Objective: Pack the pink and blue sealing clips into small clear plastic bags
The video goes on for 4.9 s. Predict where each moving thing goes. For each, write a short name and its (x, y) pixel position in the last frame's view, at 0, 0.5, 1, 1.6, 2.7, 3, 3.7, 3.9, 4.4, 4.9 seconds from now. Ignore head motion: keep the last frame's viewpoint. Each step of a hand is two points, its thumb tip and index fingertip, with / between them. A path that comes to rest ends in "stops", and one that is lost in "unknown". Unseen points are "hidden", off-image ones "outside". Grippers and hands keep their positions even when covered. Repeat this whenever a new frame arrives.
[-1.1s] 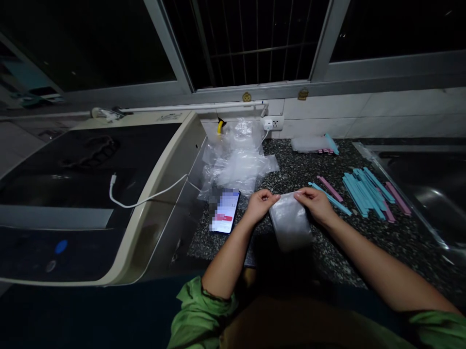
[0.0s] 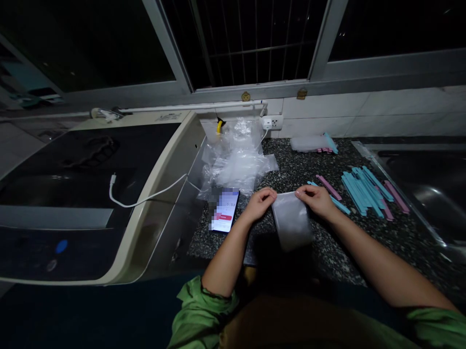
small clear plastic bag: (292, 220) (288, 218) (286, 225) (287, 222) (291, 216) (294, 213) (298, 211) (295, 215) (281, 216) (280, 218)
left hand: (279, 195)/(275, 202) (277, 192)/(269, 195) (280, 196)/(274, 196) (285, 197)/(283, 202) (266, 189)/(261, 184) (288, 204)/(283, 214) (290, 211)/(281, 218) (291, 212)/(286, 215) (276, 190)/(273, 200) (272, 189)/(271, 197)
right hand: (293, 192)/(295, 196) (292, 192)/(294, 197) (289, 199)/(291, 203) (290, 197)/(291, 199) (295, 192)/(298, 195) (299, 188)/(301, 192) (303, 185)/(305, 188) (298, 189)/(300, 193) (292, 194)/(292, 197) (288, 197)/(291, 201)

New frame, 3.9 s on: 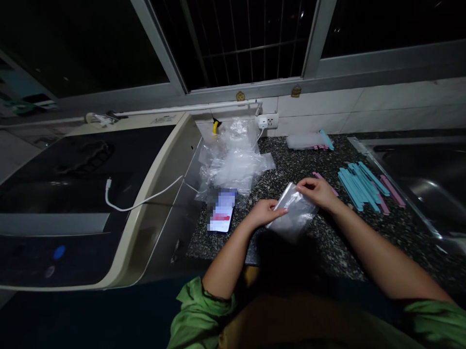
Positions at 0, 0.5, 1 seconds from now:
small clear plastic bag: (292, 212) (278, 214) (277, 217)
left hand: (288, 210)/(283, 213) (272, 189)/(270, 199) (268, 188)/(268, 196)
right hand: (294, 187)/(296, 191) (288, 193)/(289, 195) (284, 195)/(287, 199)

